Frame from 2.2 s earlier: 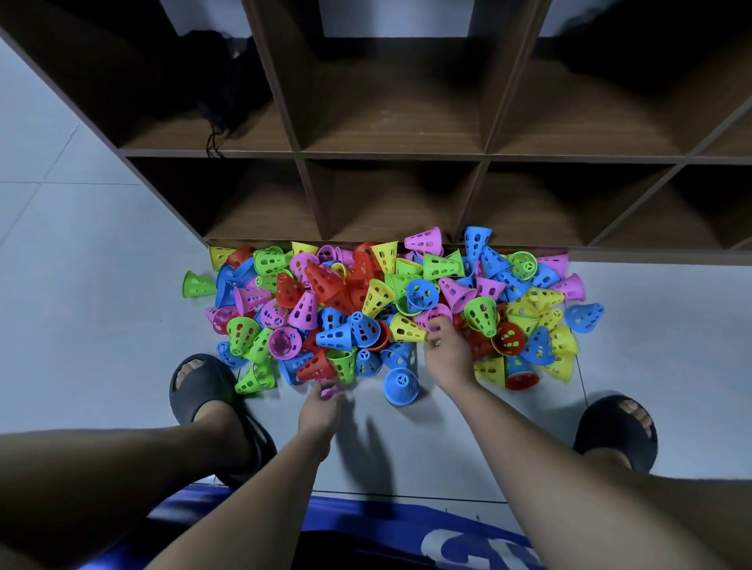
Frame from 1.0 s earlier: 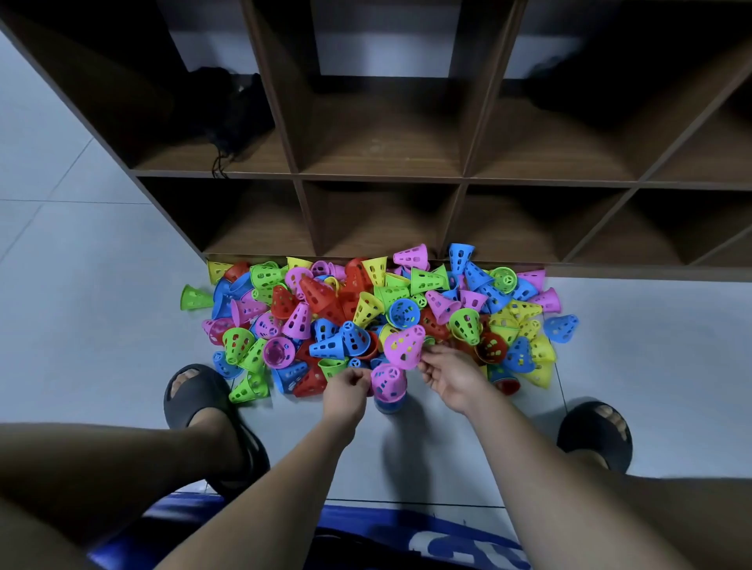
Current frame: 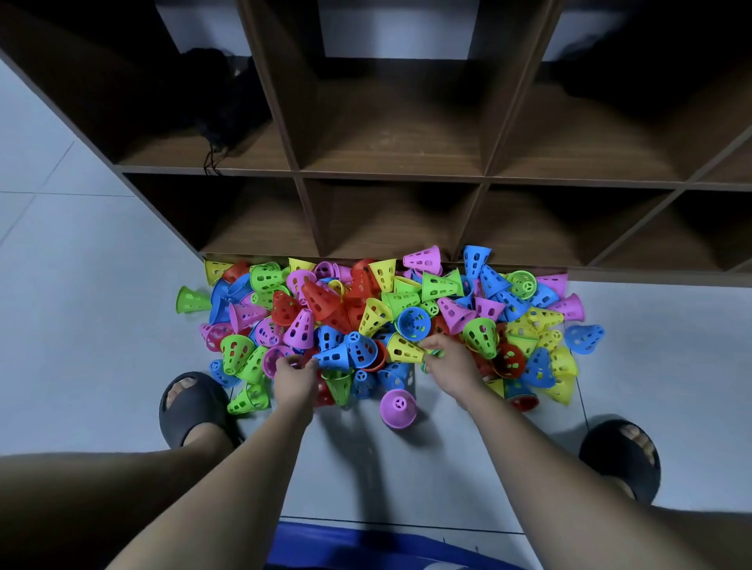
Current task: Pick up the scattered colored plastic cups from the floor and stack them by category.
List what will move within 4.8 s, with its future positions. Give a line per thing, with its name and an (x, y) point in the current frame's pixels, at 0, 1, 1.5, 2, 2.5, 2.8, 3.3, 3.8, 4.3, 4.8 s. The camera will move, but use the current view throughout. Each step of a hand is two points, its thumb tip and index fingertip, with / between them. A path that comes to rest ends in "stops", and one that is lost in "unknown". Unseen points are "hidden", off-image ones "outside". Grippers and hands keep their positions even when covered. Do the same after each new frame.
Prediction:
blue perforated cup: (333, 357) (346, 362) (391, 385) (402, 411) (399, 420) hidden hidden hidden hidden hidden
blue perforated cup: (412, 323) (412, 323) (416, 323) (408, 349) (397, 398) (401, 409) (401, 411) (401, 411) hidden hidden
blue perforated cup: (361, 349) (361, 349) (361, 349) (361, 349) (361, 349) (365, 351) (365, 351) (402, 376) (401, 405) hidden
green perforated cup: (479, 336) (479, 336) (479, 336) (479, 336) (479, 336) (479, 336) (479, 334) (479, 335) (478, 335) (402, 407)
left hand: (315, 359)/(303, 361) (328, 365)/(323, 369) (375, 375)/(370, 370) (404, 406)/(395, 387) (360, 358)/(349, 339) (363, 353)/(356, 332) (366, 344)/(351, 334) (406, 374)/(392, 363) (407, 410)/(400, 391) (383, 416)/(377, 395)
right hand: (427, 356)/(418, 347) (423, 363)/(403, 341) (434, 366)/(414, 338) (427, 344)/(424, 341) (420, 389)/(418, 386) (424, 402)/(420, 399) (477, 353)/(486, 352) (474, 346)/(497, 343) (488, 347)/(503, 353) (413, 405)/(427, 391)

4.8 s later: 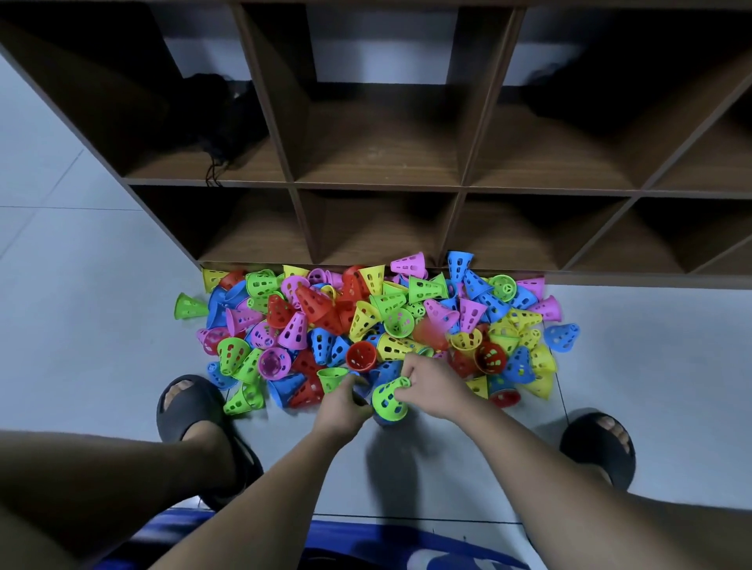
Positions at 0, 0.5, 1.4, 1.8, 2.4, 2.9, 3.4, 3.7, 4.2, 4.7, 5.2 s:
yellow perforated cup: (477, 385) (477, 385) (430, 384) (397, 361) hidden hidden hidden hidden hidden hidden hidden
blue perforated cup: (284, 389) (292, 381) (323, 427) (329, 367) (388, 395) (390, 401) stops
red perforated cup: (307, 393) (307, 393) (349, 442) (328, 494) (328, 494) (328, 494) (328, 494) (328, 494) (341, 495) (413, 461) (449, 413)
pink perforated cup: hidden hidden hidden hidden hidden hidden hidden (497, 402) (477, 408) (450, 421) (457, 437)
left hand: (373, 409)/(367, 390) (299, 390)/(287, 376) (327, 428)/(303, 411) (337, 373)/(328, 375) (388, 411)/(381, 389) (343, 441)/(332, 425) (324, 467)/(302, 456) (311, 461)/(300, 452) (349, 476)/(327, 470) (422, 453)/(415, 438) (444, 419)/(442, 401)
right hand: (400, 395)/(413, 382) (420, 400)/(418, 390) (446, 389)/(453, 382) (417, 374)/(416, 370) (419, 406)/(419, 401) (491, 399)/(490, 390) (491, 401)/(488, 394) (497, 398)/(496, 394) (490, 418)/(496, 415) (471, 436)/(471, 430) (462, 452)/(466, 448)

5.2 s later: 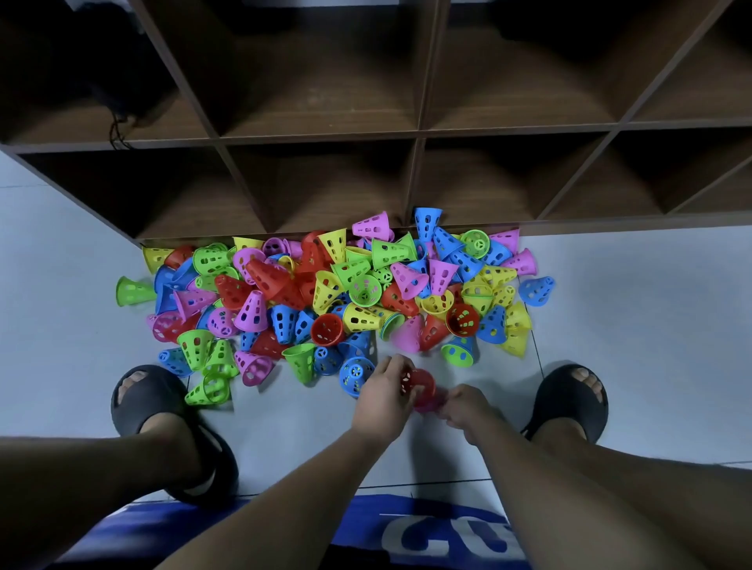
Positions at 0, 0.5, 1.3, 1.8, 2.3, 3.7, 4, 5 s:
blue cup with green cup nested inside: (459, 350) (459, 350) (460, 346) (442, 353) (416, 388) hidden hidden (402, 391)
green perforated cup: (301, 361) (301, 361) (301, 361) (302, 358) (310, 389) (409, 379) (410, 370) (414, 375)
green cup with red cup nested inside: (463, 320) (463, 320) (463, 320) (463, 320) (463, 320) (463, 318) (463, 318) (457, 334)
left hand: (415, 390)/(411, 371) (407, 390)/(412, 371) (369, 332)/(369, 328) (296, 362)/(294, 342) (302, 388)/(297, 384) (389, 394)/(399, 395) (394, 390)/(401, 389) (379, 339)/(385, 352)
right hand: (437, 417)/(441, 413) (430, 400)/(426, 399) (460, 353)/(462, 343) (458, 359)/(463, 355) (435, 389)/(434, 386) (459, 343)/(456, 325) (457, 350)/(460, 328) (471, 344)/(471, 346)

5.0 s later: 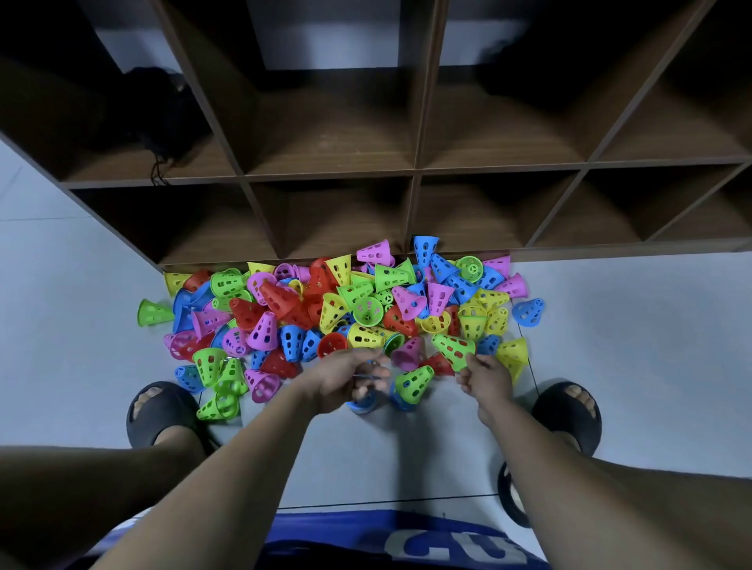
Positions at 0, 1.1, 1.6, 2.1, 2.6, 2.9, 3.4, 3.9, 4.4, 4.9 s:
green cup with red cup nested inside: (454, 350) (403, 386) stops
red perforated cup: (278, 297) (278, 297) (282, 295) (284, 298) (333, 314) (397, 328) (417, 380) (410, 385) (418, 362) (422, 358)
red perforated cup: (438, 364) (438, 364) (433, 351) (431, 346) (428, 355) (446, 336) (449, 353) (419, 360) (438, 364) (438, 361)
left hand: (381, 351)/(386, 364) (285, 312)/(293, 322) (286, 315)/(290, 316) (291, 322)/(291, 324) (321, 337)/(312, 332) (376, 351)/(370, 341) (398, 409)/(397, 396) (401, 399)/(407, 403) (405, 378)/(400, 380) (409, 356)/(415, 343)
right hand: (467, 359)/(467, 362) (421, 390)/(417, 396) (440, 369)/(438, 365) (439, 369)/(433, 362) (438, 354)/(429, 359) (467, 335)/(468, 333) (466, 360)/(463, 355) (443, 378)/(438, 377) (426, 374)/(437, 374) (435, 368)/(450, 360)

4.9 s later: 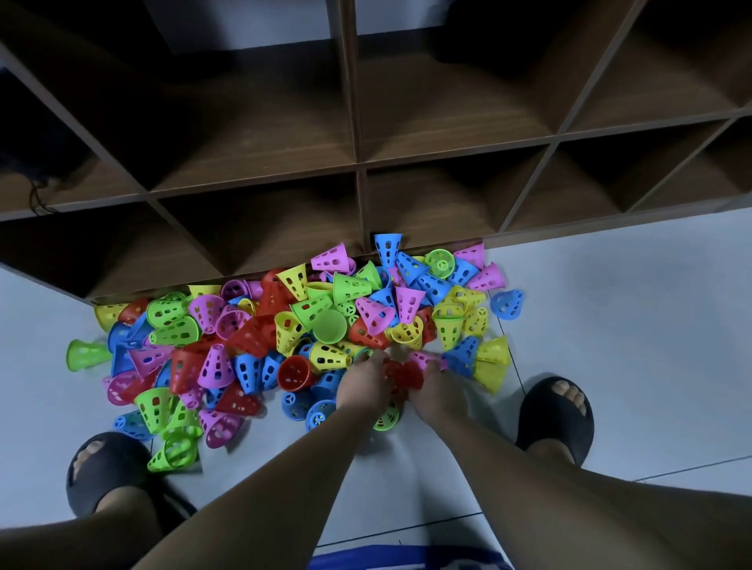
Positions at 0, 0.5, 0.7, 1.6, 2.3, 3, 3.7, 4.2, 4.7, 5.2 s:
red perforated cup: (394, 374) (388, 378) (385, 380) (374, 407) hidden hidden hidden hidden hidden hidden
red perforated cup: (411, 376) (405, 416) (404, 422) (415, 386) (370, 414) stops
pink perforated cup: (428, 362) (428, 362) (428, 362) (428, 362) (428, 362) (430, 384) (432, 378) (429, 389) (385, 368) (351, 378)
yellow perforated cup: (490, 375) (490, 375) (490, 375) (490, 375) (490, 375) (480, 385) (471, 394) (458, 401) (398, 399) (377, 397)
left hand: (378, 374)/(384, 358) (369, 373)/(379, 363) (367, 375)/(380, 360) (370, 399)/(365, 387) (353, 398)/(353, 386) (430, 375)/(420, 353) (452, 380)/(427, 362) (438, 388)/(435, 378) (393, 364)/(378, 359) (358, 385)/(341, 356)
right hand: (409, 382)/(426, 370) (410, 395)/(420, 398) (402, 405)/(415, 408) (404, 390)/(409, 390) (377, 424)/(383, 398) (465, 359)/(486, 360) (455, 406)/(477, 402) (445, 406)/(458, 406) (388, 407)/(394, 383) (361, 413)/(380, 387)

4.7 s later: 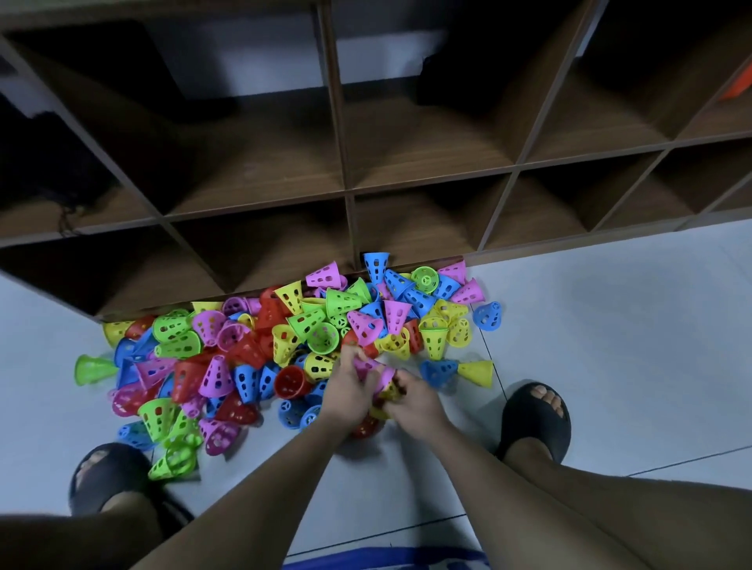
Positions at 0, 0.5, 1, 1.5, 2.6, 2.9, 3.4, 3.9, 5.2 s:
pink perforated cup: (374, 373) (343, 381) (344, 382) (360, 404) (361, 415) (361, 415) (361, 415) (361, 415) hidden
yellow perforated cup: (385, 400) (366, 398) (361, 412) (365, 426) hidden hidden hidden hidden hidden
yellow perforated cup: (476, 373) (476, 373) (476, 373) (476, 373) (459, 391) (463, 402) (446, 394) (399, 391) (370, 387)
blue perforated cup: (438, 373) (438, 373) (438, 373) (438, 373) (449, 370) (435, 384) (406, 367) (353, 397) (364, 421)
left hand: (380, 367)/(367, 362) (348, 385)/(332, 359) (350, 389)/(335, 366) (366, 408)/(355, 388) (445, 382)/(448, 356) (424, 398)/(426, 368) (403, 385)/(401, 348) (358, 414)/(352, 380) (365, 409)/(352, 385)
right hand: (376, 407)/(382, 386) (352, 414)/(369, 390) (346, 418)/(359, 396) (421, 396)/(419, 382) (461, 416)/(462, 392) (470, 416)/(471, 398) (438, 400)/(444, 389) (408, 384)/(410, 374) (386, 384)/(385, 361)

